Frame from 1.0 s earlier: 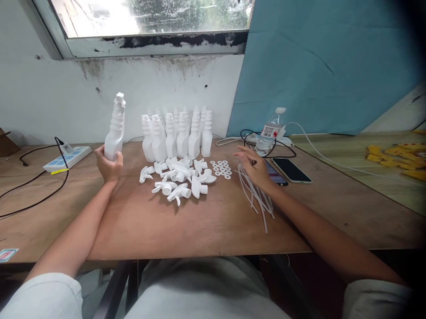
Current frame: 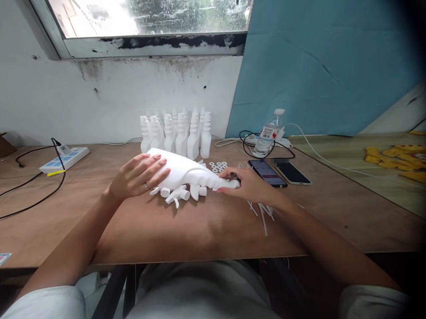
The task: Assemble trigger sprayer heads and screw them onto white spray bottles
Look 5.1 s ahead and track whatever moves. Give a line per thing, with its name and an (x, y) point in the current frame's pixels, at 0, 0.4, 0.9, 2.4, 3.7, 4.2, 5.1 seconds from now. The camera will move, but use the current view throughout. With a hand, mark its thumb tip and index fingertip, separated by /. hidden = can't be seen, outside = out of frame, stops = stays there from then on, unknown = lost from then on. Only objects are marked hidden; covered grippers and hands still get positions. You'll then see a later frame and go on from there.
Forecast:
white spray bottle: (177, 171) (155, 163) hidden (143, 141) stops
white trigger sprayer head: (228, 183) (265, 148) (269, 146) (200, 157) (209, 211) stops
thin white dip tube: hidden (229, 147) (296, 67) (208, 86) (287, 197) stops
small screwdriver: (232, 176) (256, 164) (286, 148) (218, 145) (273, 162) (242, 193) (242, 205)
left hand: (159, 175)/(170, 175) (133, 153)/(138, 157) unknown
right hand: (218, 191)/(218, 183) (251, 157)/(257, 155) (269, 142)/(275, 136) (202, 143)/(204, 148) (256, 157)/(253, 170) (227, 186)/(228, 201) (222, 197)/(233, 209)

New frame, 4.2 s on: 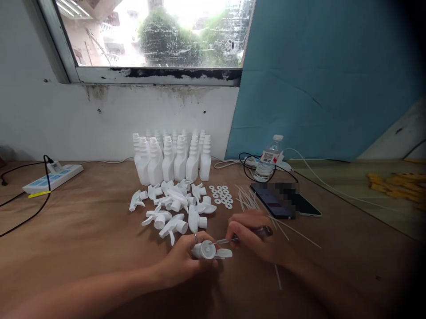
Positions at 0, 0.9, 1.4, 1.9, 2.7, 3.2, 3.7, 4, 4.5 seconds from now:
small screwdriver: (250, 235) (251, 253) (244, 232) (233, 228) (225, 226) (238, 201) (245, 197) (250, 194) (247, 194)
white ring gasket: (208, 250) (208, 249) (210, 253) (210, 254) (208, 245) (221, 205) (221, 212) (221, 212) hidden
left hand: (220, 264)/(217, 252) (218, 264)/(218, 250) (219, 272)/(221, 261) (220, 272)/(220, 260) (220, 268)/(217, 256) stops
right hand: (231, 225)/(233, 244) (226, 240)/(240, 255) (227, 223)/(232, 241) (224, 216)/(229, 231) (219, 214)/(221, 227) (232, 196)/(237, 202) (239, 189)/(240, 197) (234, 192)/(233, 202) (234, 192)/(233, 201)

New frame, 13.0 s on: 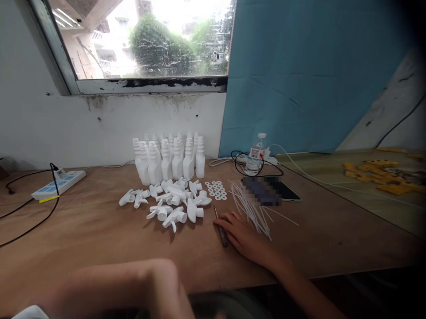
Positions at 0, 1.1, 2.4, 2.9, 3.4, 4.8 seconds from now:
white trigger sprayer head: (174, 217) (176, 216) (194, 242) (195, 242) (195, 243) (193, 248)
white ring gasket: hidden hidden (218, 198) (218, 197) (201, 208) hidden
right hand: (227, 230)/(212, 223) (238, 180)/(233, 180) (220, 200)/(220, 202) (220, 197)/(220, 199) (202, 206)/(203, 209) (203, 245)/(201, 243)

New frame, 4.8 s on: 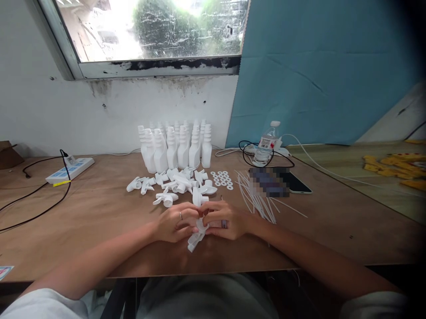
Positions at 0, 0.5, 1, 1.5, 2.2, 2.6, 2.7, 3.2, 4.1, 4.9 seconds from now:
white trigger sprayer head: (198, 233) (197, 234) (196, 231) (197, 228) (202, 221) stops
thin white dip tube: hidden hidden hidden hidden (254, 190) (246, 181) (240, 165) (231, 168) (224, 177) (216, 182)
left hand: (197, 234)/(199, 219) (197, 251)/(202, 230) (198, 242)/(200, 231) (194, 232)/(200, 224) (195, 224)/(201, 218) (194, 224)/(201, 214) (194, 224)/(202, 210) (199, 228)/(204, 212) (200, 228)/(205, 211) (201, 228)/(205, 217)
right hand: (208, 231)/(207, 230) (207, 231)/(206, 229) (206, 230)/(204, 229) (206, 224)/(201, 221) (247, 189)/(262, 193) (245, 186)/(254, 188) (240, 176)/(244, 180) (225, 190)/(227, 193) (208, 207)/(206, 213) (205, 210)/(205, 218)

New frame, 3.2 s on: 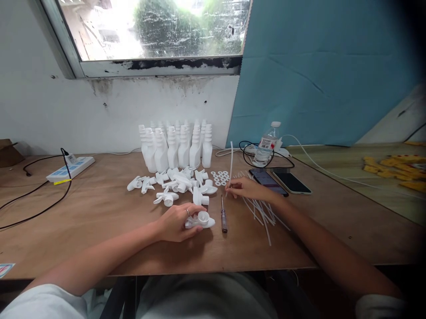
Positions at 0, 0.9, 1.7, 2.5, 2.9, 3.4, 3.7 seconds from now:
thin white dip tube: (231, 168) (224, 177) (216, 182) (204, 204) (196, 179) (211, 184) (214, 182)
left hand: (199, 227)/(205, 212) (200, 227)/(205, 210) (201, 228)/(205, 216) (202, 227)/(202, 221) (202, 224)/(201, 218) (181, 191)/(185, 195) (146, 152)/(141, 146)
right hand: (226, 190)/(228, 193) (208, 206)/(207, 212) (206, 209)/(206, 217) (201, 212)/(209, 220) (209, 204)/(205, 199) (210, 220)/(205, 221) (214, 216)/(210, 215)

